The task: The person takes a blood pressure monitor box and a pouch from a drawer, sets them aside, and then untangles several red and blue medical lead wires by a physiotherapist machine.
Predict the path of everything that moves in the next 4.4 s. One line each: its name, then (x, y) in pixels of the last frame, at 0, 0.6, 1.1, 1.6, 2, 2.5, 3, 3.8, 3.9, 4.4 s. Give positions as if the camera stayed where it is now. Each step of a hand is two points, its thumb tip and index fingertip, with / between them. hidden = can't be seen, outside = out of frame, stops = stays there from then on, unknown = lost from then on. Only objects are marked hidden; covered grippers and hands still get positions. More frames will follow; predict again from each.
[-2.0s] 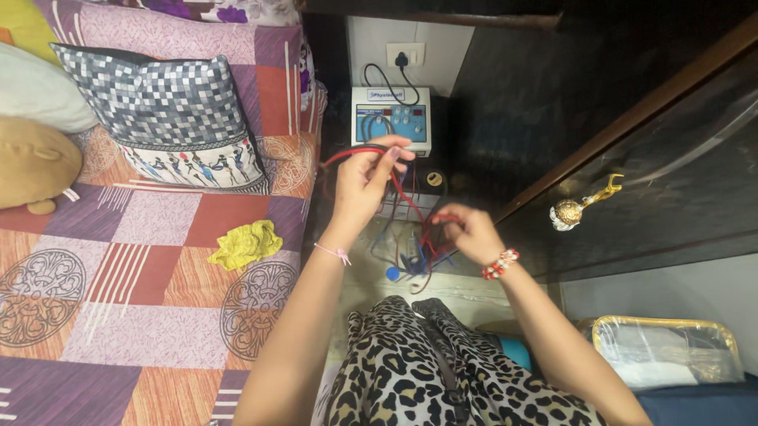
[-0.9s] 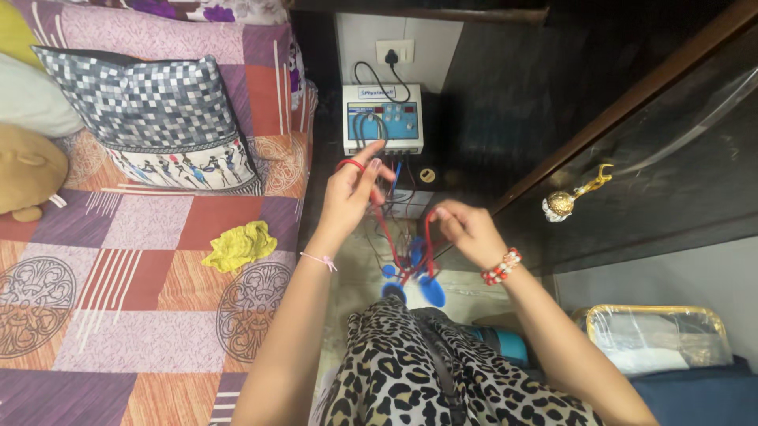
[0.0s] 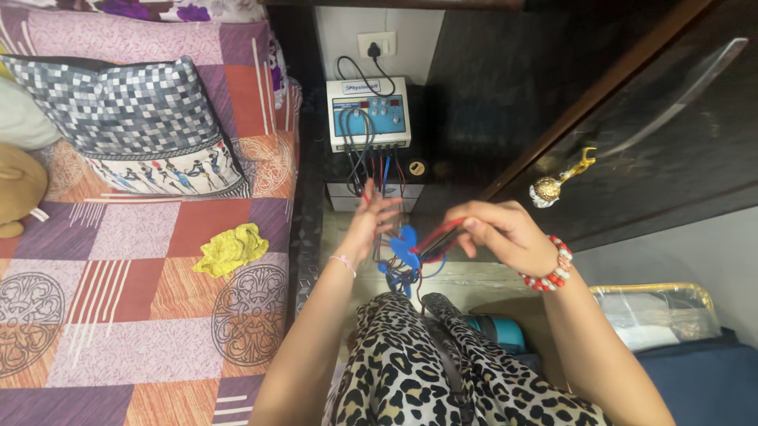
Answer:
red and black lead wire pair: (436, 238) (415, 250) (387, 229) (352, 210) (402, 169) (408, 190) (397, 174) (383, 160) (380, 163) (364, 178)
tangled blue lead wires with pads: (400, 272) (426, 250) (391, 250) (353, 272) (392, 259) (394, 247) (393, 255) (407, 234) (396, 244) (378, 258)
left hand: (380, 194)/(371, 179) (370, 210)/(351, 184) (396, 187)/(393, 137) (368, 189)/(365, 150) (398, 224)/(398, 211) (406, 169)/(418, 177) (393, 152)/(409, 162) (370, 171)/(375, 172) (370, 171)/(375, 172) (348, 143)/(359, 145)
right hand: (468, 222)/(447, 225) (502, 220)/(490, 236) (432, 274)/(432, 257) (372, 224)/(371, 233) (405, 133)/(396, 151) (405, 241)/(401, 217) (404, 232)/(407, 227) (428, 189)/(431, 190) (422, 195)/(427, 193) (424, 220)/(423, 221)

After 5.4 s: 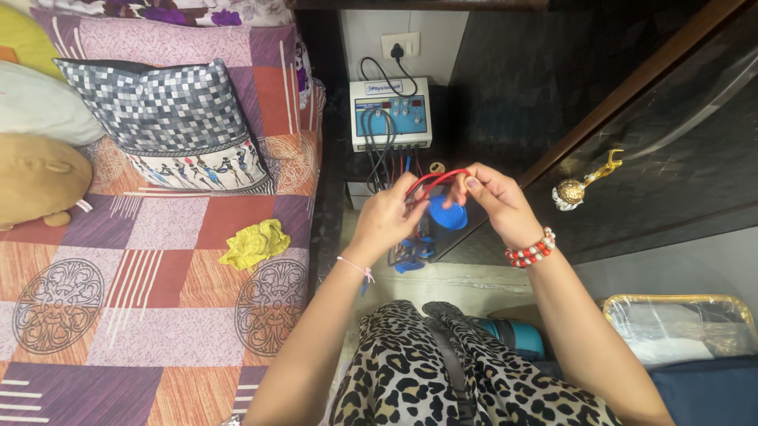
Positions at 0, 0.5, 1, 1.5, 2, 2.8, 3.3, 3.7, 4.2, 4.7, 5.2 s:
red and black lead wire pair: (431, 179) (400, 131) (386, 158) (379, 115) (343, 173) (199, 259) (173, 318) (166, 370) (255, 317) stops
tangled blue lead wires with pads: (409, 254) (390, 279) stops
left hand: (424, 204)/(416, 193) (398, 133)/(388, 132) (408, 109)/(420, 112) (341, 139)/(359, 144) (207, 195)/(209, 206) outside outside outside (68, 344)/(29, 345) (351, 176)/(349, 167) (390, 176)/(387, 172)
right hand: (466, 181)/(460, 197) (457, 190)/(452, 204) (441, 202)/(433, 176) (404, 206)/(396, 195) (474, 155)/(474, 155) (317, 197)/(313, 191) (207, 299)/(206, 295) (211, 331)/(192, 326) (380, 249)/(370, 247) (445, 209)/(439, 208) (430, 165)/(430, 151)

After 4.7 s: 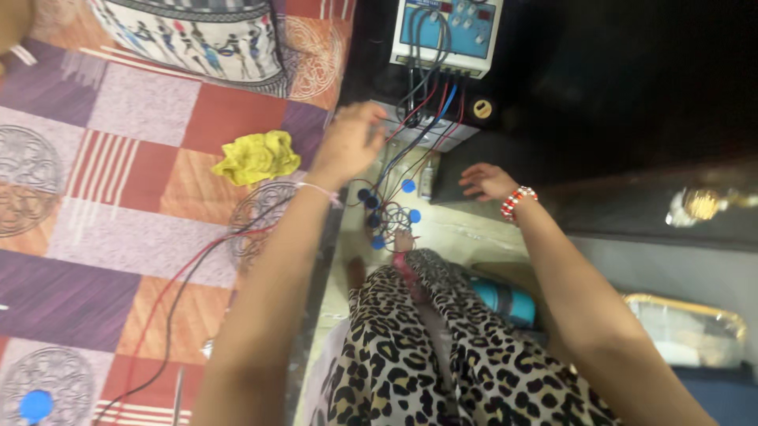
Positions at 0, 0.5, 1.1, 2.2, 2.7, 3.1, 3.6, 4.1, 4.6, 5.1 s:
red and black lead wire pair: (444, 140) (444, 140) (436, 141) (458, 157) (501, 163) (522, 147) (517, 137) (481, 99) (478, 118) (555, 144)
tangled blue lead wires with pads: (388, 215) (388, 215) (388, 215) (429, 195) (453, 223) (464, 223) (468, 221) (541, 260) (547, 274) (578, 316)
left hand: (381, 130)/(380, 116) (428, 134)/(425, 127) (420, 157)/(421, 150) (456, 200)/(451, 180) (539, 169)/(544, 169) (510, 212)/(518, 188) (595, 168)/(606, 160) (520, 99)/(530, 85) (518, 139)/(525, 139) (695, 219)/(750, 154)
right hand: (472, 180)/(464, 175) (467, 109)/(471, 89) (461, 105)/(456, 109) (504, 154)/(482, 148) (480, 208)/(478, 192) (593, 146)/(566, 152) (514, 202)/(503, 197) outside/(701, 232) (695, 211)/(661, 224) (581, 232)/(555, 232)

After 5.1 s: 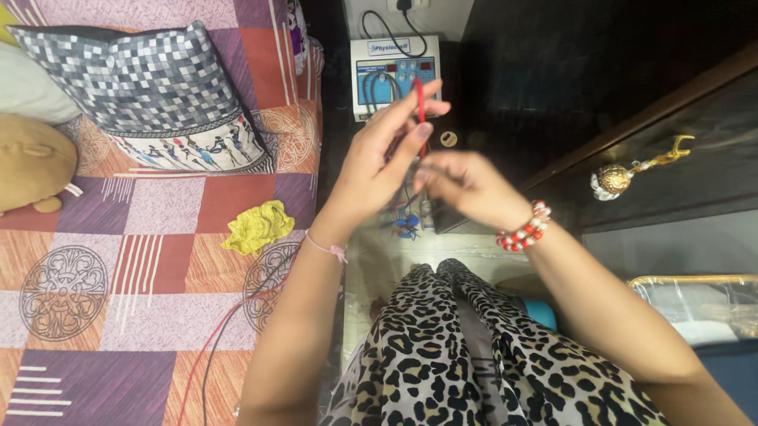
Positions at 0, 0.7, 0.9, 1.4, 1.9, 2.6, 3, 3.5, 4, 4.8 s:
red and black lead wire pair: (420, 130) (436, 156) (457, 131) (457, 135) (384, 152) (342, 197) (403, 236) (417, 230) (370, 196) (395, 136)
tangled blue lead wires with pads: (407, 222) (401, 229) (406, 225) (407, 233) (387, 206) stops
left hand: (428, 131)/(434, 85) (429, 153)/(441, 137) (410, 163)/(414, 127) (442, 178)/(458, 173) (380, 119)/(392, 85) (268, 127)/(266, 96) (396, 190)/(397, 168) (433, 246)/(426, 205) (372, 182)/(378, 184) (398, 137)/(400, 135)
right hand: (425, 176)/(415, 184) (416, 189)/(404, 186) (454, 119)/(434, 122) (453, 107)/(429, 105) (409, 208)/(403, 210) (486, 234)/(487, 237) (468, 231)/(465, 238) (438, 235)/(434, 250) (426, 234)/(419, 229) (428, 160)/(423, 155)

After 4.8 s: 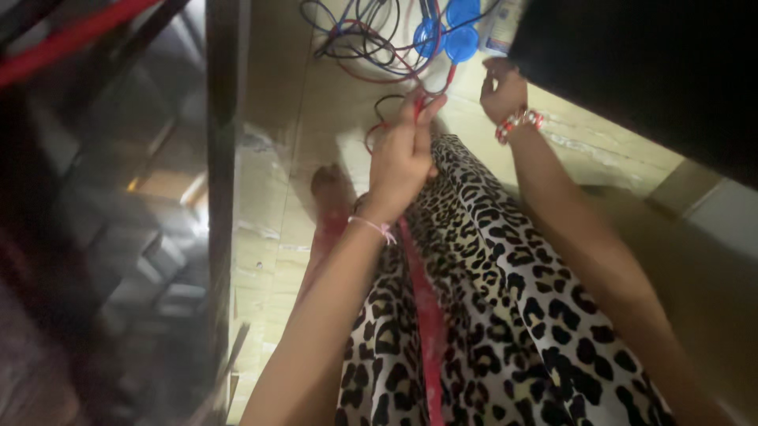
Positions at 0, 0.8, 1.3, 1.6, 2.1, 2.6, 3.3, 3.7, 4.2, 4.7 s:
red and black lead wire pair: (420, 104) (402, 93) (386, 195) (357, 323) outside hidden hidden hidden hidden hidden
round blue electrode pad: (461, 44) (438, 79) (276, 390) hidden hidden hidden hidden hidden hidden hidden
left hand: (427, 116)/(436, 98) (392, 104)/(408, 102) (390, 193)/(412, 189) (374, 348)/(392, 330) outside unknown
right hand: (487, 83)/(483, 68) (464, 70)/(474, 70) (496, 168)/(478, 150) (449, 309)/(443, 285) unknown

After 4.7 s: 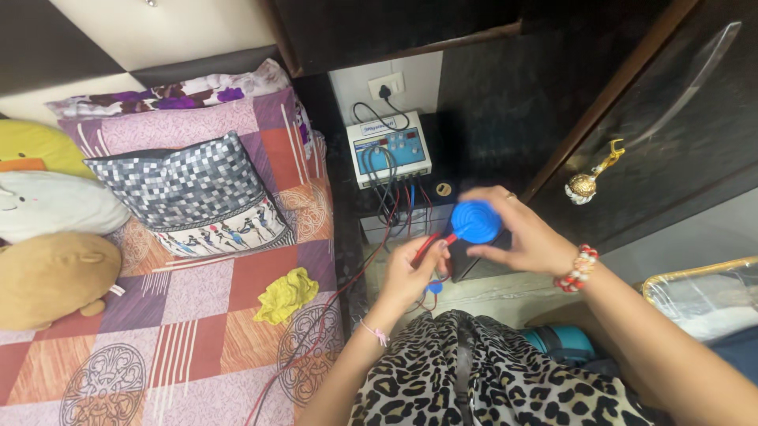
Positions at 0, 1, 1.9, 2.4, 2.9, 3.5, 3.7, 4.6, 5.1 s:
red and black lead wire pair: (426, 246) (428, 264) (434, 276) (416, 263) (417, 267) (410, 270) (401, 255) (389, 236) (307, 266)
round blue electrode pad: (475, 221) (456, 254) (475, 271) (445, 260) (453, 259) (444, 264) (456, 261) (322, 341) (240, 390)
left hand: (443, 244)/(449, 253) (437, 266)/(450, 275) (439, 280)/(443, 278) (425, 268)/(432, 276) (427, 270)/(432, 266) (425, 273)/(431, 278) (403, 247)/(412, 246) (357, 278)/(359, 278) outside
right hand: (471, 250)/(462, 204) (476, 250)/(446, 238) (457, 273)/(462, 283) (452, 274)/(441, 250) (442, 255)/(444, 265) (440, 263)/(438, 260) (451, 264)/(448, 263) (445, 210)/(444, 207) (453, 138)/(458, 141)

